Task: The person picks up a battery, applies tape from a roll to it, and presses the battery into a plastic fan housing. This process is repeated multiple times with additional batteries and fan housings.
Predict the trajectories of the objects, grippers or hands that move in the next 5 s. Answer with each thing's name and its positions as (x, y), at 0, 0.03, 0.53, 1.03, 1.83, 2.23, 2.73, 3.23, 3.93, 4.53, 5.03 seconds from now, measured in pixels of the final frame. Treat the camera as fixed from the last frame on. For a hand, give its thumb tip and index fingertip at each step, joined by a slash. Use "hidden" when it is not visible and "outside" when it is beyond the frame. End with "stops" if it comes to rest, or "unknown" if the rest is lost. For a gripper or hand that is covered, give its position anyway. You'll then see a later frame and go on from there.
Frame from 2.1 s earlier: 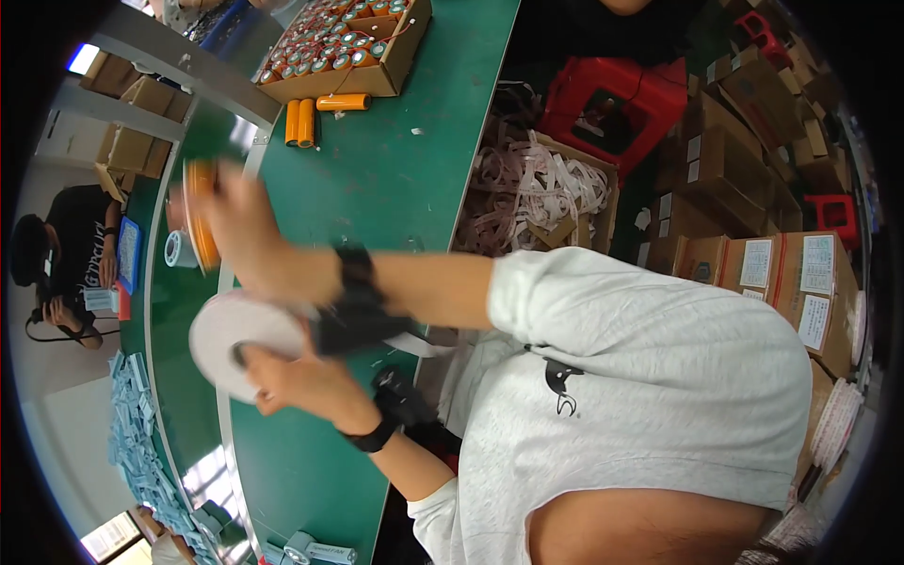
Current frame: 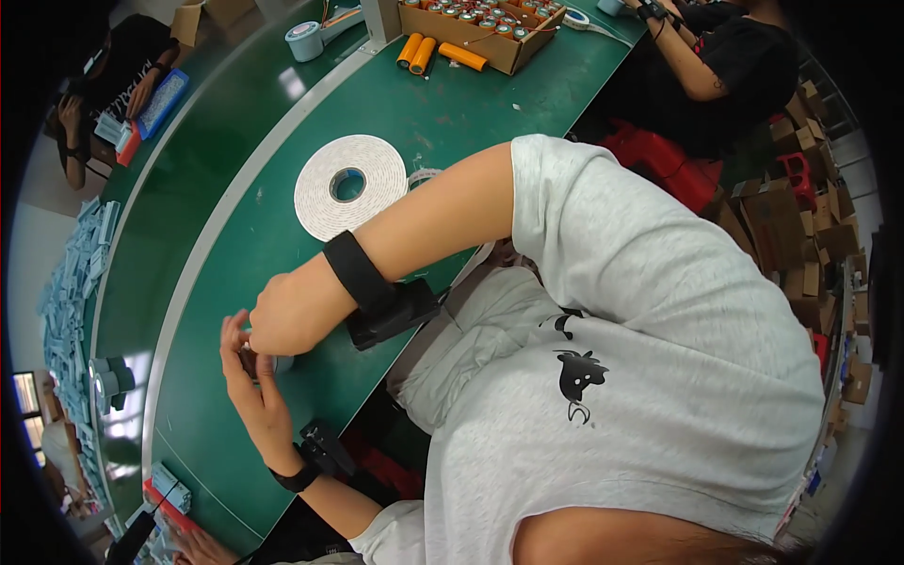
white foam tape roll: (350, 188) (350, 188) (350, 188) (350, 188) (259, 198) (208, 237) (242, 216) (327, 215) (349, 209) stops
orange battery with wires: hidden hidden (156, 190) outside stops
orange battery with wires: (462, 56) (462, 56) (462, 56) (444, 86) (397, 155) (430, 167) (286, 147) (341, 36) (371, 111) (344, 142) (360, 252)
light blue fan housing: (270, 363) (269, 364) (144, 215) (338, 18) stops
light blue fan housing: hidden hidden hidden hidden hidden hidden hidden hidden (123, 296) (217, 320) (303, 321)
light blue fan housing: hidden hidden hidden hidden hidden hidden hidden hidden (114, 281) (191, 337) (214, 352)
left hand: (277, 353)/(255, 335) (280, 353)/(253, 332) (148, 245)/(116, 233) (308, 232)/(279, 181) (295, 229)/(247, 211) (264, 232)/(205, 229) (299, 226)/(250, 228) (365, 257)/(323, 233) (105, 319)/(91, 292) (220, 347)/(167, 343) (289, 333)/(253, 304)
right hand: (292, 340)/(290, 333) (293, 339)/(291, 332) (444, 90)/(439, 80) (451, 100)/(449, 86) (369, 190)/(362, 180) (400, 160)/(388, 175) (264, 161)/(266, 157) outside/(322, 3) (368, 127)/(349, 111) (349, 176)/(328, 150) (343, 272)/(318, 254)

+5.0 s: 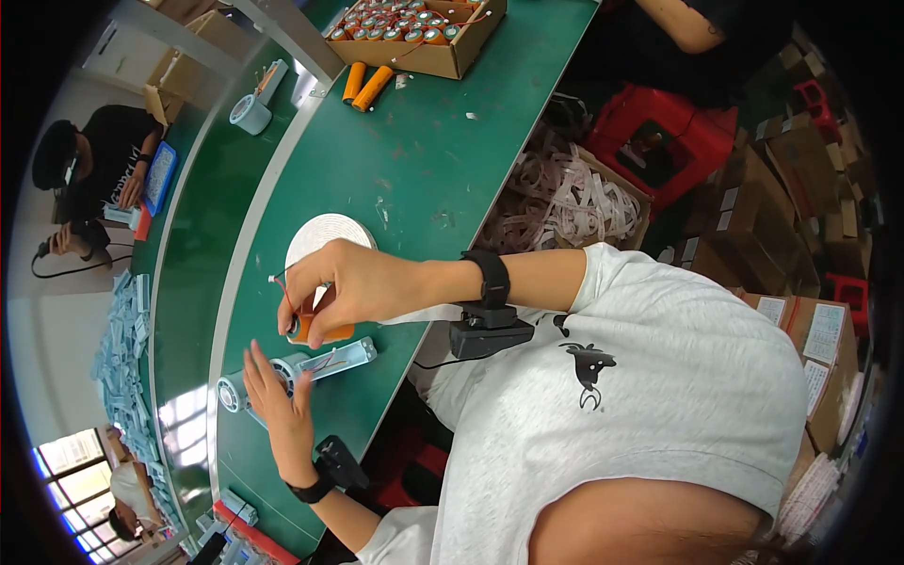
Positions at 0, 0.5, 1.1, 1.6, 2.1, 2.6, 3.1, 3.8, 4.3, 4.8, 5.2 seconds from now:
orange battery with wires: (321, 331) (303, 379) hidden hidden hidden hidden hidden (322, 384) (301, 376) (302, 384) (284, 402)
light blue fan housing: (314, 367) (296, 371) (289, 381) (297, 380) (310, 366) (297, 378) (294, 379) (311, 377) (288, 374) (300, 378) (300, 380)
left hand: (306, 378)/(272, 359) (309, 373)/(301, 364) (269, 373)/(272, 365) (281, 370)/(281, 361) (285, 372)/(282, 361) (287, 376)/(283, 363) (287, 374)/(282, 360) (278, 367)/(278, 356) (287, 371)/(280, 355) stops
right hand: (317, 343)/(292, 335) (330, 361)/(315, 358) (314, 365)/(312, 355) (324, 369)/(318, 364) (319, 355)/(309, 351) (319, 364)/(316, 369) (336, 354)/(318, 359) (336, 382)/(312, 376) (320, 380)/(311, 362) (342, 377)/(334, 361) (327, 379)/(309, 367)

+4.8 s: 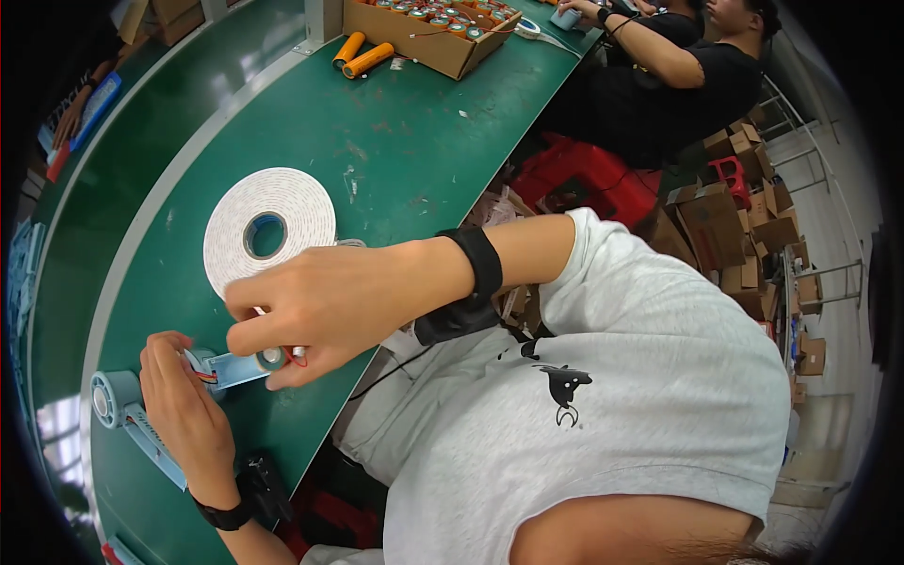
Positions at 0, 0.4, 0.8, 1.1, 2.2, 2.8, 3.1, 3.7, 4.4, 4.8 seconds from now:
white foam tape roll: (268, 234) (268, 234) (268, 234) (268, 234) (274, 234) (201, 187) (113, 218) (168, 208) (284, 205) (284, 205)
orange battery with wires: (278, 357) (271, 363) (274, 352) (275, 346) outside stops
orange battery with wires: (367, 59) (367, 59) (367, 59) (367, 59) (348, 123) (353, 127) (448, 175) (226, 108) (277, 110) (190, 284)
light blue fan housing: (226, 371) (226, 372) (222, 370) (218, 367) outside stops
light blue fan housing: (130, 415) (130, 415) (130, 415) (130, 415) (130, 415) (130, 415) (130, 415) (130, 415) (130, 415) (191, 339)
left hand: (184, 369)/(180, 350) (190, 365)/(185, 349) (184, 365)/(180, 344) (203, 386)/(171, 333) (288, 327)/(253, 249) (247, 258)/(180, 195) (173, 237)/(105, 233) (245, 232)/(181, 213) (93, 414)/(79, 339) (183, 371)/(176, 333)
right hand: (279, 384)/(273, 357) (266, 382)/(242, 355) (250, 372)/(250, 358) (250, 356)/(239, 347) (358, 127)/(364, 114) (297, 175)/(305, 186) (412, 210)/(401, 199) (193, 121)/(188, 135) (254, 148)/(225, 115) (201, 337)/(164, 311)

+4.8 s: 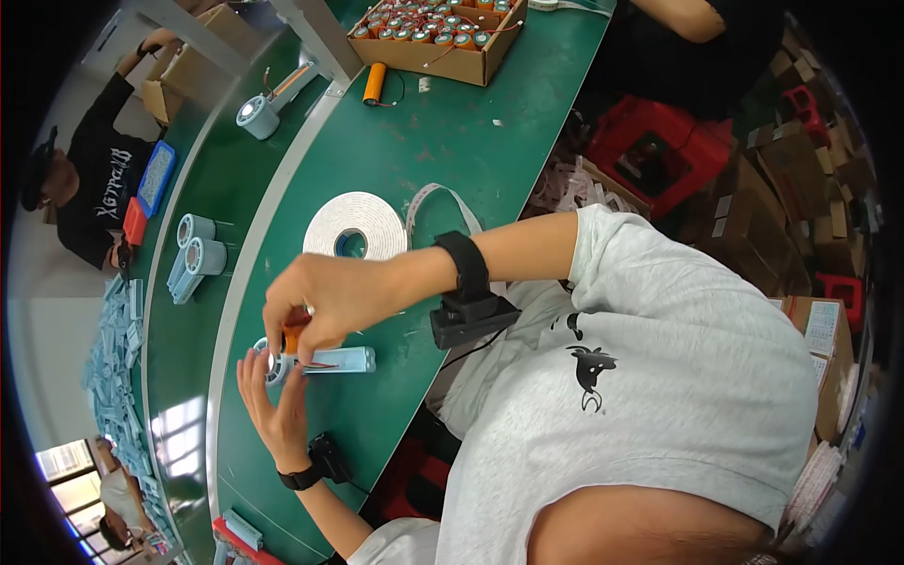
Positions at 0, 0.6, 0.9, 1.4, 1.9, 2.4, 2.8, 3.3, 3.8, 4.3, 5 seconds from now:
white foam tape roll: (355, 243) (355, 243) (355, 243) (355, 243) (355, 243) (355, 243) (355, 243) (295, 256) (217, 322) (247, 302) (347, 264)
orange battery with wires: (295, 336) (312, 351) (309, 348) (306, 344) hidden hidden hidden hidden hidden hidden hidden
orange battery with wires: (374, 83) (374, 83) (374, 83) (374, 83) (374, 83) (374, 83) (373, 96) (452, 122) (420, 233) (277, 242) (335, 36)
light blue fan housing: (302, 362) (301, 363) (298, 374) (279, 362) (265, 73) (356, 37) stops
light blue fan housing: (201, 263) (201, 263) (201, 263) (201, 263) (234, 176) (248, 345) (280, 373) stops
light blue fan housing: (191, 237) (191, 237) (191, 237) (191, 237) (225, 152) (215, 346) (254, 388) stops
left hand: (299, 377)/(290, 354) (308, 368)/(296, 357) (297, 371)/(288, 362) (289, 365)/(227, 337) (228, 206)/(193, 176) (261, 365)/(216, 374) (358, 323)/(302, 285) (344, 289)/(297, 257) (265, 292)/(212, 313) (298, 294)/(232, 302) (355, 312)/(317, 272)
right hand: (310, 365)/(280, 353) (318, 363)/(302, 356) (323, 360)/(317, 355) (304, 342)/(269, 325) (264, 104)/(265, 99) (363, 83)/(363, 77) (359, 90)/(360, 85) (418, 104)/(394, 128) (417, 275)/(409, 254) (253, 259)/(249, 251) (323, 21)/(292, 26)

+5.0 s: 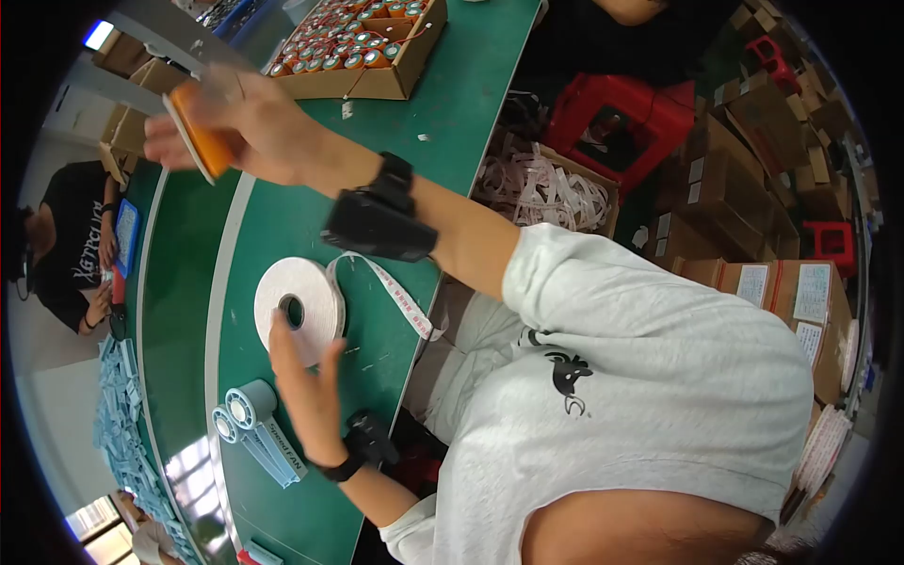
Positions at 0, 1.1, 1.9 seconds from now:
orange battery with wires: (201, 130) (274, 408) (304, 389)
light blue fan housing: (261, 418) (279, 399) (279, 400)
left hand: (317, 351)/(276, 320) (289, 397)/(280, 389) (293, 412)/(241, 388)
right hand: (210, 94)/(187, 104) (299, 402)/(285, 399) (295, 372)/(279, 380)

